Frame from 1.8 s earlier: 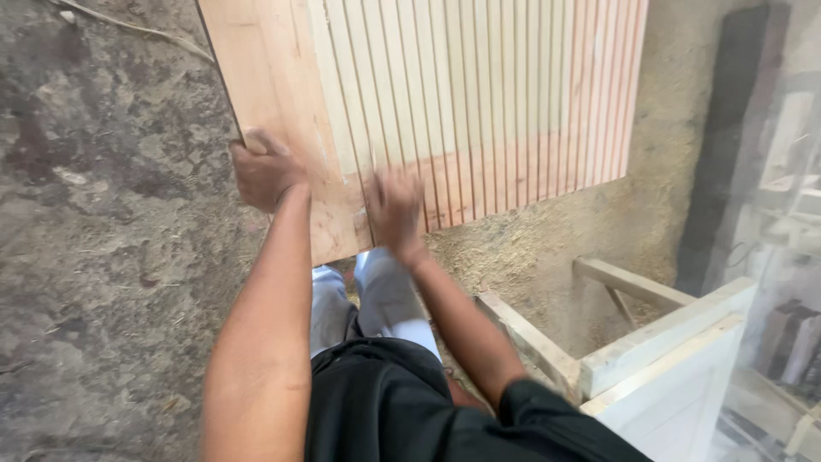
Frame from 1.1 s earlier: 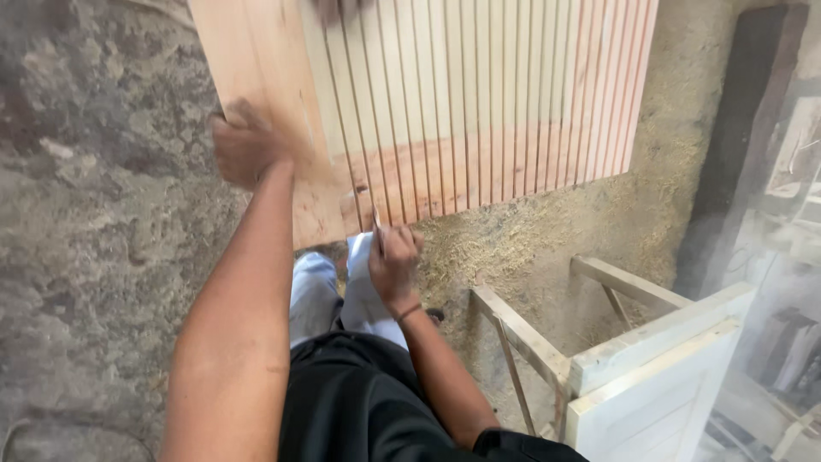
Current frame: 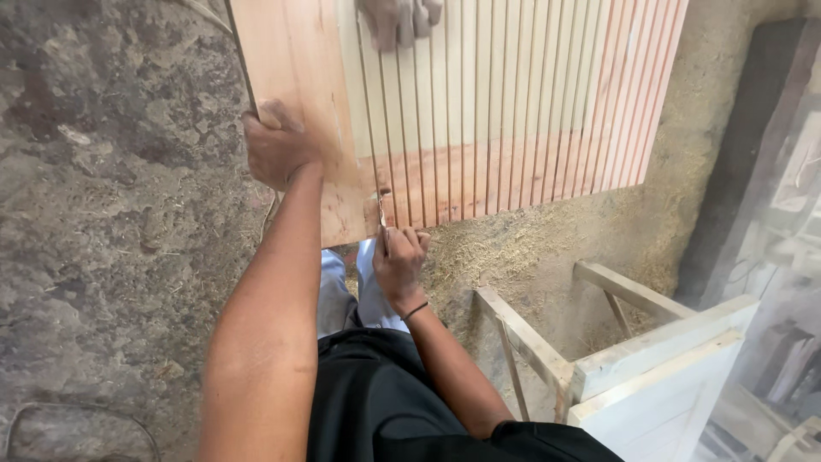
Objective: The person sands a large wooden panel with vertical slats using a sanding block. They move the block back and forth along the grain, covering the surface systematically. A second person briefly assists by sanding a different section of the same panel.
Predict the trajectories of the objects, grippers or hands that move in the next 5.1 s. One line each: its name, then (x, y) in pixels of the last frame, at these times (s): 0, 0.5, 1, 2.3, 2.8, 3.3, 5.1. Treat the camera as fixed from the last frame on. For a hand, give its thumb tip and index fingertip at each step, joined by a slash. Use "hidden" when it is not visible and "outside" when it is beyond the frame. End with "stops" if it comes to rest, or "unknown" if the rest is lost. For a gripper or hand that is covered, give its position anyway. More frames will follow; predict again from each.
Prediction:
thin folded sandpaper block: (382, 216) (367, 120) (357, 20) (460, 220) (466, 155) (470, 207) hidden
left hand: (266, 94)/(264, 114) (252, 96)/(256, 111) (251, 98)/(255, 113) (239, 111)/(249, 128) (234, 109)/(242, 130) (241, 104)/(246, 129) (240, 102)/(244, 127)
right hand: (374, 224)/(379, 238) (368, 123)/(366, 133) (356, 33)/(358, 49) (458, 228)/(458, 231) (463, 163)/(462, 174) (468, 210)/(468, 214) unknown

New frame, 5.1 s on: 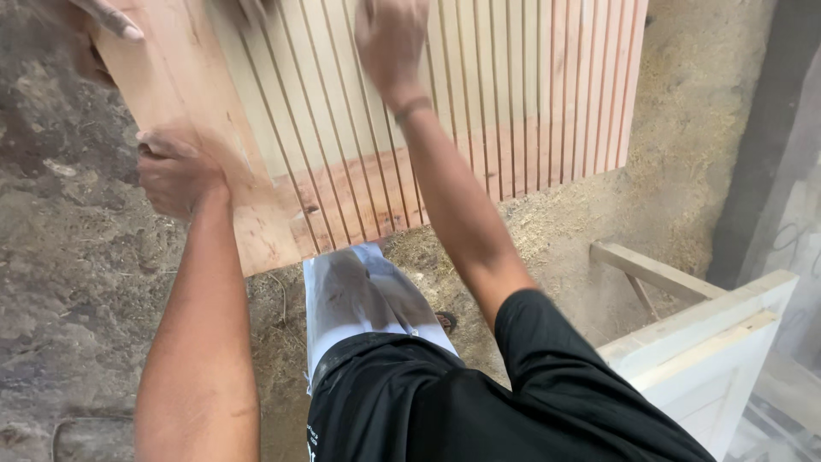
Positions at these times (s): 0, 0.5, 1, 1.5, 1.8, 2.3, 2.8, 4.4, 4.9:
thin folded sandpaper block: hidden (374, 58) (410, 228) (372, 62) (407, 212) (386, 132) (390, 211) (374, 135) (387, 200)
left hand: (141, 137)/(162, 159) (143, 134)/(172, 153) (151, 140)/(164, 163) (141, 142)/(157, 159) (146, 148)/(168, 162) (138, 135)/(163, 154) (144, 133)/(152, 149) (146, 124)/(157, 142) (148, 132)/(173, 156)

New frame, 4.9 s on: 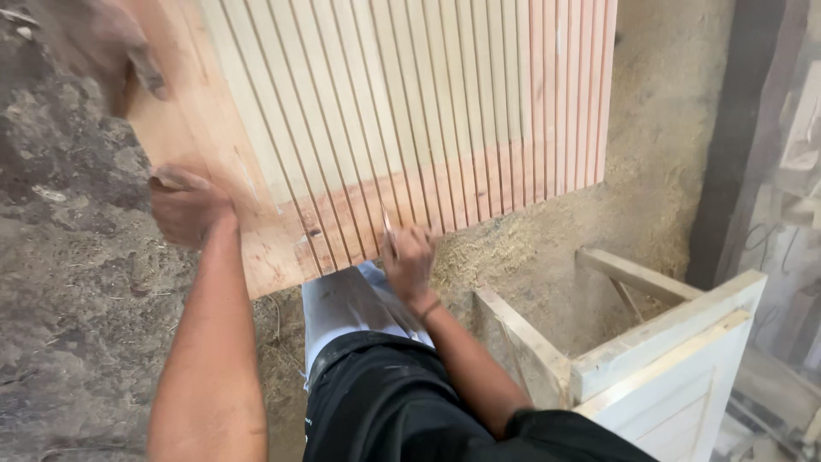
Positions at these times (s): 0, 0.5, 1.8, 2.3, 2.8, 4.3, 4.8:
thin folded sandpaper block: (387, 226) hidden hidden (365, 137) hidden (413, 196) (405, 179)

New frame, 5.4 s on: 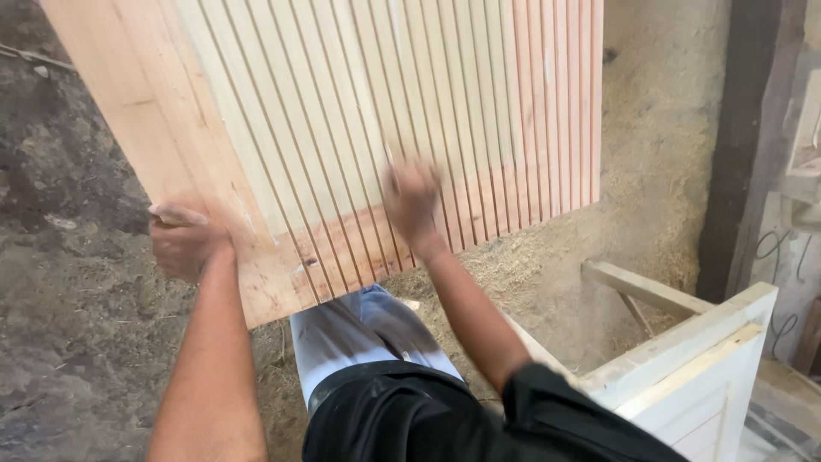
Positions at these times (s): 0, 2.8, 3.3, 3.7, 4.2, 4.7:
thin folded sandpaper block: (390, 164) hidden (381, 154) (386, 180) (391, 211) (349, 32)
left hand: (152, 196)/(173, 212) (162, 202)/(188, 217) (160, 195)/(184, 214) (156, 202)/(176, 217) (156, 200)/(178, 218) (148, 211)/(160, 224)
right hand: (387, 157)/(391, 174) outside (381, 152)/(377, 144) unknown

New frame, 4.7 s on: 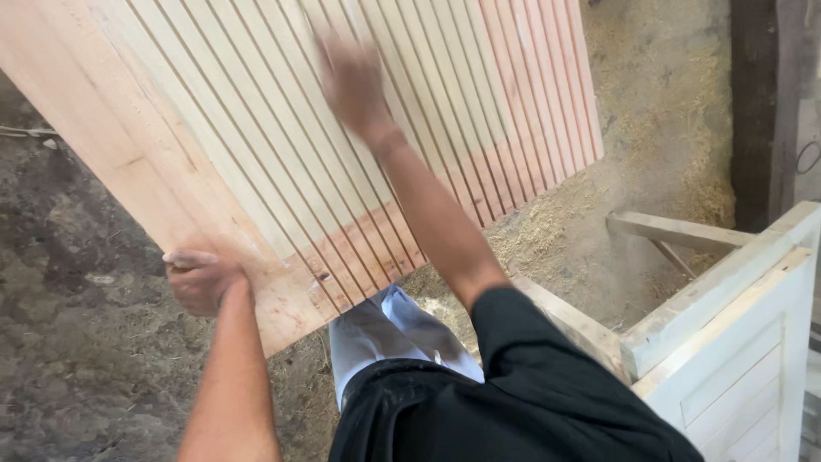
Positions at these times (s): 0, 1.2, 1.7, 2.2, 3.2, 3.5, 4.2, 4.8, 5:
thin folded sandpaper block: (321, 41) (372, 111) (406, 181) (422, 224) (345, 49) (330, 12) outside outside (335, 32)
left hand: (166, 250)/(180, 259) (160, 256)/(172, 267) (171, 248)/(186, 255) (169, 246)/(196, 255) (170, 238)/(192, 253) (168, 236)/(190, 250) stops
right hand: (332, 55)/(329, 53) (385, 139)/(383, 138) (403, 181)/(400, 175) (420, 220)/(420, 208) (347, 47)/(344, 44) unknown

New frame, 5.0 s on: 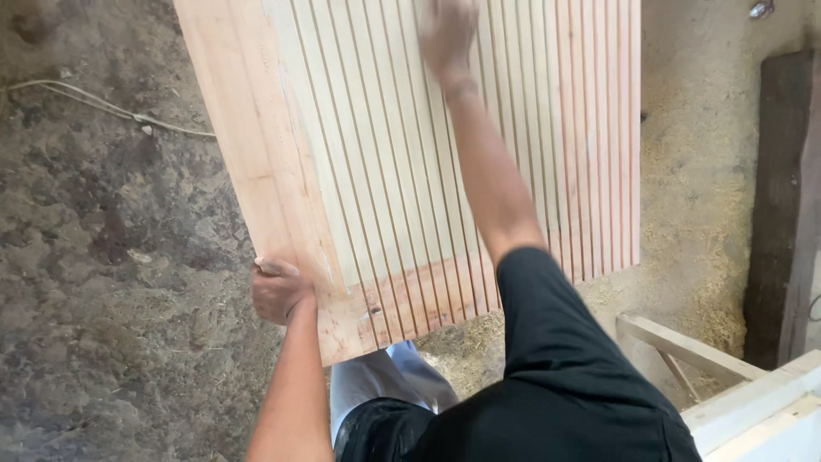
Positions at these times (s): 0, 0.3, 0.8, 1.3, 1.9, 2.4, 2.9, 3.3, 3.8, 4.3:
thin folded sandpaper block: (451, 122) (457, 169) (443, 74) (474, 222) (490, 298) (489, 250) (491, 297) (484, 263) (489, 304) (480, 202)
left hand: (261, 258)/(271, 270) (263, 255)/(274, 269) (270, 265)/(280, 275) (271, 262)/(277, 271) (250, 279)/(265, 286) (393, 266)/(382, 235) (404, 253)/(384, 217) (405, 254)/(390, 219) (427, 241)/(408, 213) (434, 237)/(422, 206)
right hand: (436, 26)/(430, 16) (456, 168)/(455, 163) (446, 83)/(444, 86) (476, 226)/(475, 225) (489, 311)/(489, 307) (488, 263)/(488, 253) (492, 317)/(493, 316) (484, 261)/(485, 254) (489, 307)/(489, 307) (477, 202)/(476, 194)

